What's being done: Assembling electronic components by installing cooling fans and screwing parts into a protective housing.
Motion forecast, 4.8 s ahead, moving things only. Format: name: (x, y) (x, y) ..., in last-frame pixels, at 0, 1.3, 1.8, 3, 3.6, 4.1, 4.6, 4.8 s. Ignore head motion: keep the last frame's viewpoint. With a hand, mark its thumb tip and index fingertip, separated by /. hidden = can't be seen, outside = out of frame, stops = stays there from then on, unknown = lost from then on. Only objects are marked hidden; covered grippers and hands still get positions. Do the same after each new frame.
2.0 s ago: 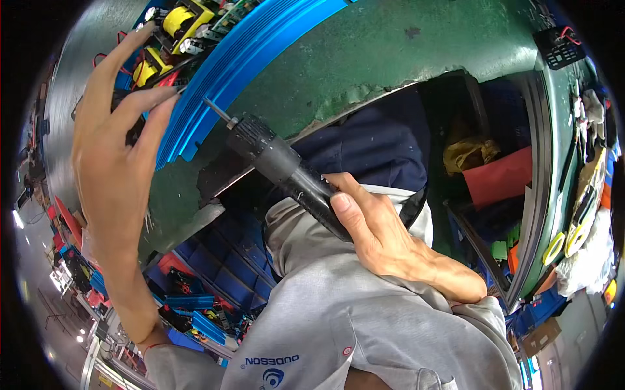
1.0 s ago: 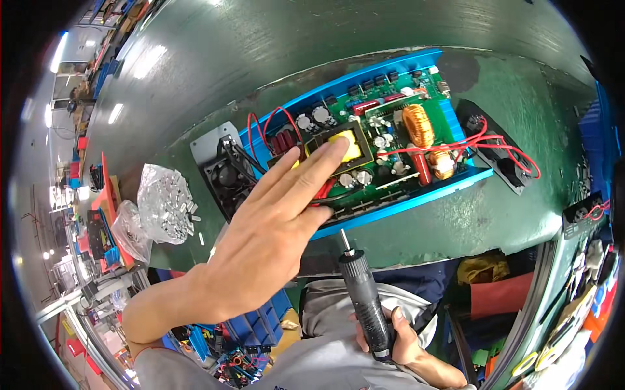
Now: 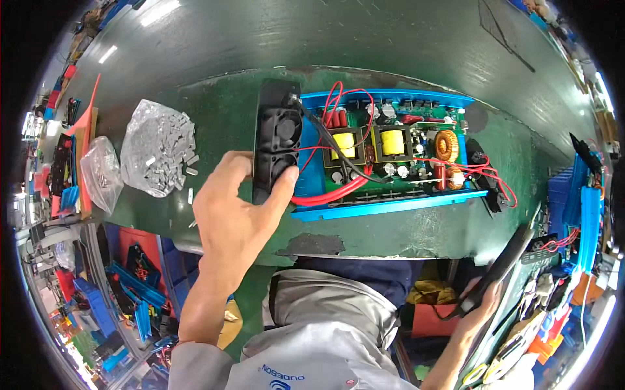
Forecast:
black electric screwdriver: (500, 268) (518, 247) (510, 232) (345, 280) (359, 291) (363, 297) (360, 291) (358, 292)
black end panel with two fans: (277, 141) (314, 149) (314, 149) (299, 159) (289, 158) (287, 170) (271, 169) (274, 162)
left hand: (288, 179)/(263, 172) (203, 174)/(199, 159) (193, 173)/(194, 173) (289, 166)/(298, 164) (299, 227)/(328, 205) (315, 224)/(339, 209) (320, 214)/(318, 197) (326, 210)/(321, 193)
right hand: (495, 284)/(484, 269) (425, 184)/(442, 150) (489, 264)/(513, 250) (376, 290)/(335, 311) (397, 297)/(337, 310) (398, 308)/(344, 315) (398, 306)/(347, 313) (394, 310)/(348, 318)

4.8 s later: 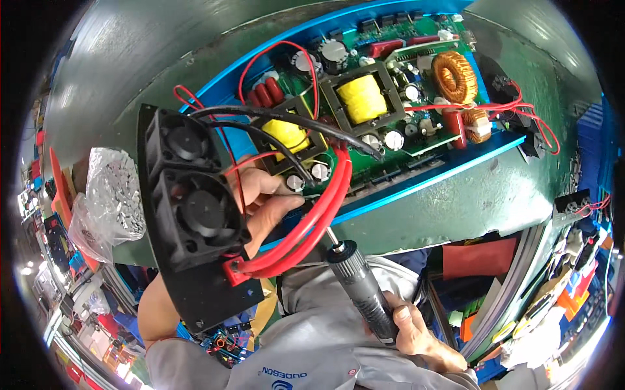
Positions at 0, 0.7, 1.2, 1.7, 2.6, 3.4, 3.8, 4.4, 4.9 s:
black electric screwdriver: (361, 289) (367, 298) (371, 292) (370, 293) (428, 277) (551, 188) stops
blue housing with circuit board: (359, 112) (359, 112) (359, 112) (359, 112) (359, 112) (422, 129) (399, 134) (405, 116) (405, 116)
black end panel with two fans: (192, 200) (199, 211) (228, 199) (216, 203) (219, 191) (529, 278) (578, 119) (542, 61) (542, 61)
black socket end panel: (513, 107) (513, 107) (513, 107) (513, 107) (513, 107) outside (259, 15) (211, 81) (211, 81)
metal tweezers: (181, 235) (181, 235) (181, 235) (181, 235) (181, 235) (181, 235) (181, 235) (181, 235) (154, 249)
left hand: (295, 215)/(283, 194) (307, 223)/(305, 202) (296, 244)/(315, 208) (296, 247)/(302, 204) (295, 8)/(251, 33) (383, 156)/(378, 188) (378, 186)/(393, 220) (213, 245)/(201, 232) (174, 261)/(168, 253)
right hand: (402, 311)/(359, 307) (412, 302)/(349, 320) (413, 300)/(351, 315) (408, 296)/(347, 315) (448, 306)/(402, 276) (496, 279)/(532, 236) (548, 129)/(564, 99) (269, 204)/(228, 190) (157, 188)/(160, 179)

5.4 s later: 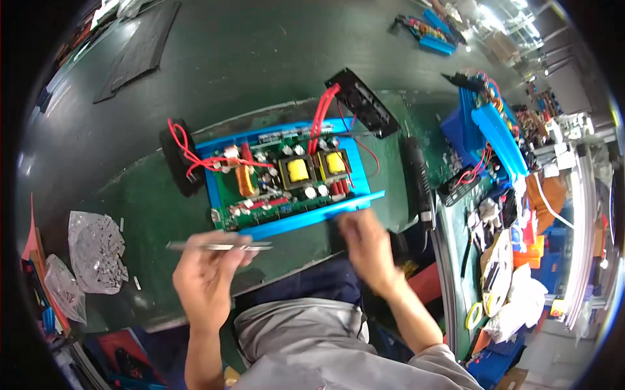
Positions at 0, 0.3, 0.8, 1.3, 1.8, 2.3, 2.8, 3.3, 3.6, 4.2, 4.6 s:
black electric screwdriver: (419, 178) (419, 178) (419, 178) (373, 263) (319, 272) (332, 284) (350, 285) (344, 291) (347, 287) (354, 276) (359, 275)
metal tweezers: (220, 247) (286, 218) (289, 220) (267, 186) (279, 185) (288, 211) (302, 233) (317, 237) (324, 240) (328, 229) (183, 241)
small metal clamp strip: hidden (334, 231) (330, 228) (292, 189) (297, 188) hidden hidden hidden hidden hidden hidden
left hand: (233, 250)/(226, 236) (299, 227)/(292, 212) (297, 223)/(293, 214) (284, 189)/(283, 177) (294, 189)/(289, 176) (297, 208)/(299, 202) (309, 227)/(316, 212) (313, 239)/(313, 208) (302, 240)/(308, 217) (303, 229)/(308, 214) (140, 228)/(128, 222)
right hand: (339, 226)/(340, 222) (345, 230)/(338, 223) (393, 214)/(403, 199) (361, 297)/(366, 277) (326, 312)/(331, 281) (361, 283)/(322, 303) (375, 295)/(338, 307) (353, 318)/(338, 310) (381, 290)/(341, 309) (378, 279)/(341, 291) (381, 283)/(351, 288)

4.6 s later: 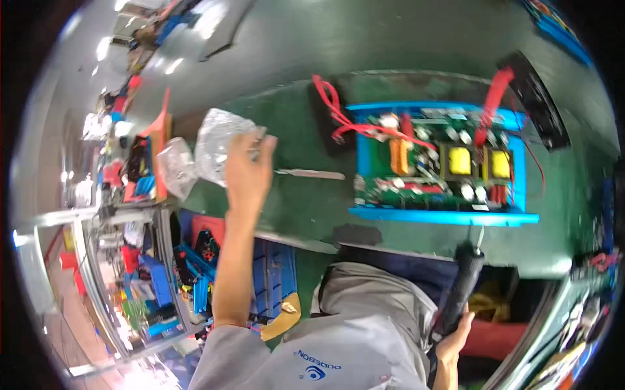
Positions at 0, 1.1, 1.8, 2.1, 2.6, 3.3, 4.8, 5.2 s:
black electric screwdriver: (459, 290) (439, 276) (432, 290) (433, 291) (453, 283) (423, 272) (420, 284) (421, 283)
left hand: (270, 143)/(260, 135) (423, 168)/(430, 163) (422, 204)/(427, 197) (416, 210)/(437, 201) (438, 211)/(454, 188) (226, 176)/(225, 172) (406, 191)/(416, 183) (395, 210)/(417, 195)
right hand: (471, 310)/(444, 297) (441, 302)/(430, 279) (458, 300)/(400, 304) (459, 304)/(404, 305) (471, 297)/(422, 295) (432, 305)/(424, 283) (445, 293)/(389, 300) (441, 304)/(401, 297)

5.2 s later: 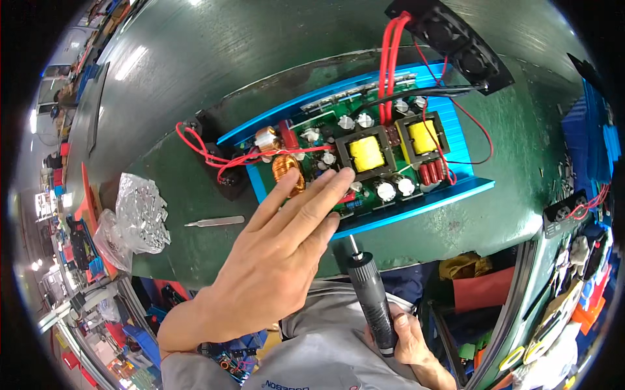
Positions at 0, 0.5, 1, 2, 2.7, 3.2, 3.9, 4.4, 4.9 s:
black electric screwdriver: (373, 300) (396, 292) (408, 285) (347, 288) (345, 287) (344, 285) (347, 289) (347, 286) (355, 299)
left hand: (310, 249)/(331, 226) (338, 238)/(347, 206) (156, 211)/(152, 205) (252, 198)/(247, 172) (279, 206)/(287, 191) (273, 198)/(286, 193) (275, 198)/(287, 194) (277, 199)/(287, 195) (290, 224)/(301, 218)
right hand: (401, 316)/(361, 309) (417, 297)/(366, 305) (426, 303)/(396, 291) (375, 313)/(361, 287) (376, 314)/(361, 289) (376, 308)/(354, 286) (375, 315)/(363, 290) (372, 314)/(365, 287) (389, 302)/(347, 304)

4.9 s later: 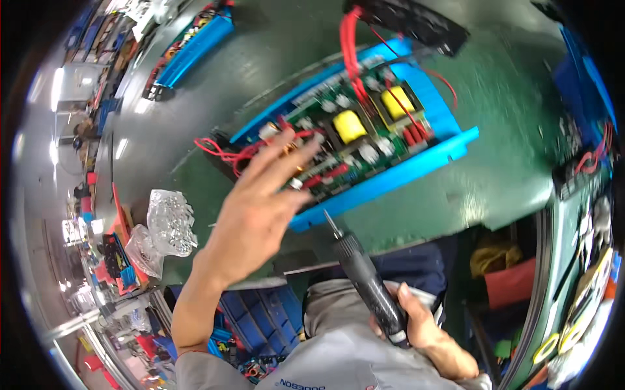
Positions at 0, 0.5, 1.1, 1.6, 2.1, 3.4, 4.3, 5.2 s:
black electric screwdriver: (369, 286) (373, 289) (397, 267) (392, 266) (418, 263) (501, 248) (504, 107) (504, 107)
blue housing with circuit board: (352, 136) (352, 136) outside outside stops
black end panel with two fans: (410, 21) (410, 21) outside outside stops
black socket end panel: (229, 156) (229, 156) (198, 9) outside stops
blue housing with circuit board: (192, 49) (192, 49) (192, 49) (168, 72) (182, 82) (376, 129) (331, 158) (331, 158)
black end panel with two fans: hidden hidden (175, 33) (189, 33) (211, 49) (233, 224) (214, 179) (229, 249)
black socket end panel: (154, 88) (154, 88) (154, 88) (131, 103) (138, 98) (470, 8) (461, 111) (361, 91)
left hand: (292, 207)/(301, 201) (308, 232)/(303, 201) outside (164, 67)/(180, 78) (180, 85)/(189, 95) (277, 112)/(262, 106) (199, 158)/(200, 147) (240, 236)/(222, 230)
right hand: (401, 284)/(364, 294) (402, 289)/(358, 309) (428, 282)/(402, 279) (412, 296)/(399, 279) (441, 280)/(418, 274) (504, 268)/(490, 253) (472, 164)/(499, 120) (282, 187)/(245, 181)

